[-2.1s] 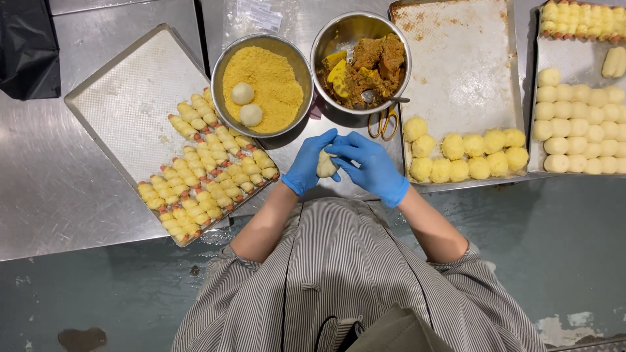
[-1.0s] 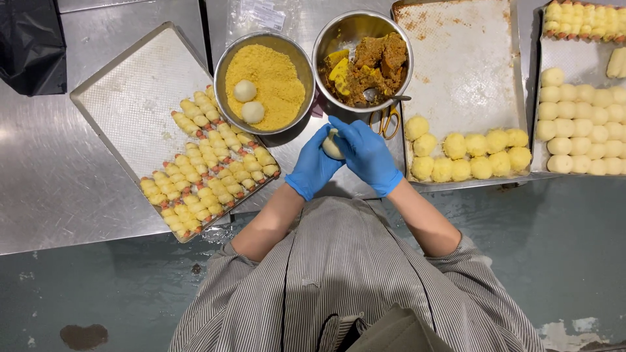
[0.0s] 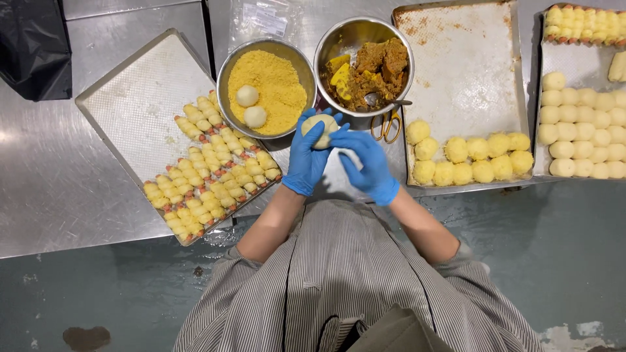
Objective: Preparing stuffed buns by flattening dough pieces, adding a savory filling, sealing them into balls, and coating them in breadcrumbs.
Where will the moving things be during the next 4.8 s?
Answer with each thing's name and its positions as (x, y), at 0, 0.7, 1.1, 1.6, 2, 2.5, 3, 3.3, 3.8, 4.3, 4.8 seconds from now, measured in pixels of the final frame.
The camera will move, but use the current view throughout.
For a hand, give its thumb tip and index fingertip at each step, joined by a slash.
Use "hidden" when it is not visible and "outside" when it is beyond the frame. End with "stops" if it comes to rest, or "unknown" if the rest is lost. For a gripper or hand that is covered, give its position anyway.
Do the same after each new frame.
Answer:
pale dough ball: (319, 131) (326, 144) (304, 124) (290, 116) (278, 109) stops
pale dough piece: (548, 134) (548, 134) (548, 134) (548, 134) (548, 134) (548, 134) (556, 125) (373, 145) (338, 155) (331, 159) (327, 155)
left hand: (316, 124)/(312, 112) (312, 140)/(328, 134) (308, 124)/(308, 115) (285, 117)/(283, 91) (317, 149)/(316, 147) (318, 155)/(315, 151) (317, 151)/(313, 146) (342, 147)/(344, 136) (330, 157)/(322, 151) (330, 170)/(331, 162) (328, 163)/(324, 145)
right hand: (339, 155)/(337, 139) (314, 146)/(313, 122) (319, 150)/(329, 119) (379, 159)/(388, 141) (489, 147)/(506, 138) (544, 141)/(534, 152) (549, 124)/(554, 135) (367, 153)/(380, 128) (341, 158)/(343, 144) (338, 168)/(333, 160) (336, 169)/(326, 153)

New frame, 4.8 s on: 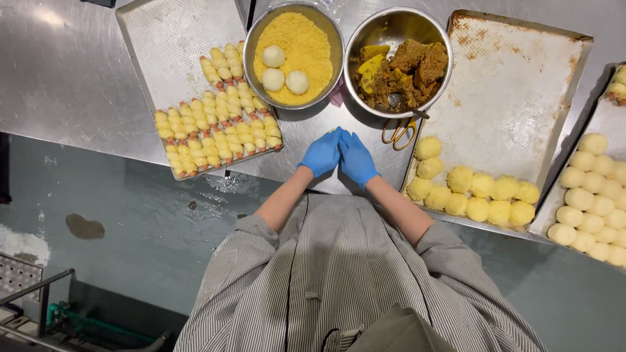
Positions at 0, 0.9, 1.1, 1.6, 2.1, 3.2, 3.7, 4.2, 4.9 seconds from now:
pale dough piece: (336, 140) (339, 133) (337, 133) (334, 116) (339, 133) (343, 145) (345, 136) (347, 126) (338, 117)
left hand: (336, 148)/(338, 129) (334, 149)/(336, 128) (332, 158)/(336, 132) (329, 152)/(329, 129) (334, 147)/(335, 123) (337, 154)/(349, 128) (330, 170)/(336, 145) (339, 165)/(342, 141) (340, 160)/(340, 147)
right hand: (342, 156)/(338, 138) (342, 148)/(336, 128) (343, 157)/(338, 132) (347, 158)/(341, 130) (342, 146)/(341, 123) (349, 151)/(346, 128) (354, 165)/(357, 140) (350, 171)/(350, 145) (325, 132)/(329, 113)

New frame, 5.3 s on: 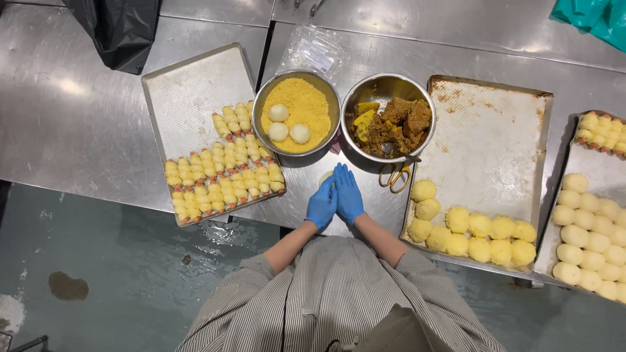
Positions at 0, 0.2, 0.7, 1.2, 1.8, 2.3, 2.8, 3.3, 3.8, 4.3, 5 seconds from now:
pale dough piece: (332, 184) (331, 183) (336, 196) (334, 195) (329, 206) (341, 175) (351, 190) (331, 189) (322, 189) (322, 185) (323, 183)
left hand: (334, 193)/(334, 181) (336, 199)/(339, 184) (338, 201)/(330, 177) (334, 190)/(330, 174) (321, 191)/(317, 183) (329, 179)/(343, 161) (331, 192)/(348, 179) (313, 196)/(331, 181) (304, 194)/(320, 182) (303, 190)/(320, 179) (306, 187)/(322, 177)
right hand: (332, 190)/(332, 169) (332, 192)/(334, 170) (345, 221)/(344, 198) (336, 235)/(338, 208) (334, 202)/(334, 198) (365, 174)/(372, 158) (366, 173)/(368, 167) (374, 160)/(392, 141) (404, 164)/(404, 160) (401, 166)/(394, 157) (399, 178)/(399, 171)

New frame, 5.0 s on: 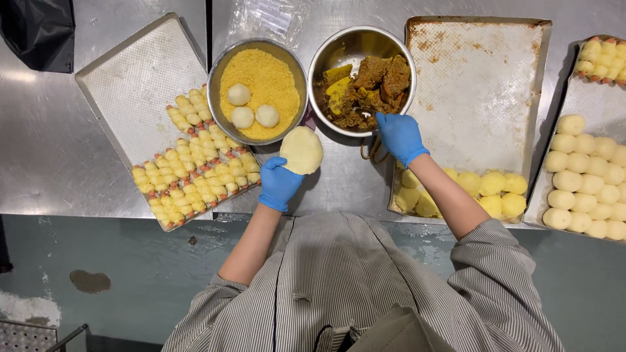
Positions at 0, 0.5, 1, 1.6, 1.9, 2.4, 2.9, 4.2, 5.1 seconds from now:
pale dough piece: (300, 151) (300, 152) (300, 146) (326, 119) (314, 132) (305, 137) (301, 139) (297, 141) (346, 96)
metal spoon: (373, 114) (360, 114) (372, 117) (382, 103) (382, 110) (364, 110) (376, 104) (363, 116) (359, 104)
left hand: (282, 160)/(299, 143) (281, 162)/(296, 144) (282, 155)/(297, 137) (312, 118)/(328, 106) (297, 133)/(314, 119) (288, 141)/(302, 125) (284, 144)/(298, 129) (279, 146)/(294, 130) (328, 96)/(344, 83)
right hand: (383, 128)/(382, 120) (367, 138)/(368, 132) (380, 116)/(379, 115) (390, 108)/(386, 101) (385, 120)/(384, 115) (369, 124)/(368, 118) (381, 117)/(380, 112) (371, 127)/(365, 122) (379, 120)/(373, 105)

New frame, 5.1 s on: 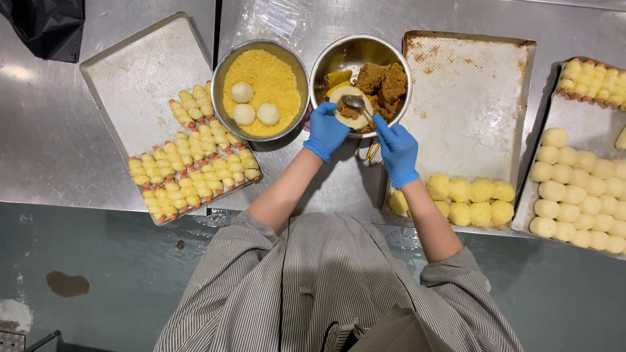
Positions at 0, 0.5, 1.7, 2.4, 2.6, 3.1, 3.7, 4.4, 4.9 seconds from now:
pale dough piece: (350, 107) (328, 123) (307, 137) (337, 111) (318, 116) (312, 125) (297, 132) (311, 156) (309, 158)
metal spoon: (364, 110) (384, 121) (370, 128) (354, 112) (372, 129) (372, 124) (373, 123) (381, 123) (381, 123)
left hand: (333, 104)/(348, 94) (325, 127)/(323, 108) (294, 133)/(303, 123) (322, 107)/(335, 97) (303, 115)/(314, 104) (295, 121)/(306, 111) (281, 130)/(291, 114) (301, 153)/(306, 133) (309, 157)/(304, 131)
right hand: (380, 129)/(376, 115) (387, 125)/(394, 118) (378, 132)/(375, 130) (368, 139)/(365, 123) (388, 140)/(386, 132) (385, 135)/(382, 126) (386, 138)/(384, 130) (338, 152)/(337, 147) (328, 153)/(324, 139)

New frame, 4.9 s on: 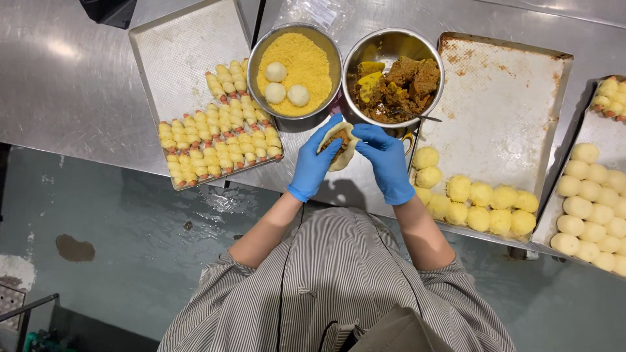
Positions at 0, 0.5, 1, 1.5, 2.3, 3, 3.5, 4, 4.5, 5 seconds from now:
pale dough piece: (338, 146) (340, 154) (335, 152) (335, 151) (343, 155) (345, 155) (339, 160) (336, 167) (333, 166) (340, 162)
left hand: (339, 143)/(337, 119) (334, 159)/(336, 120) (330, 148)/(334, 130) (328, 144)/(330, 136) (338, 147)/(341, 143) (341, 154)/(340, 131) (340, 138)/(354, 140) (341, 140)/(354, 148) (339, 135)/(350, 147) (328, 132)/(344, 140)
right hand: (357, 143)/(356, 129) (345, 154)/(342, 143) (346, 158)/(340, 148) (349, 156)/(345, 143) (346, 161)/(344, 151) (345, 159)/(349, 154) (345, 159)/(346, 148) (341, 172)/(336, 153) (342, 167)/(336, 154) (345, 158)/(338, 147)

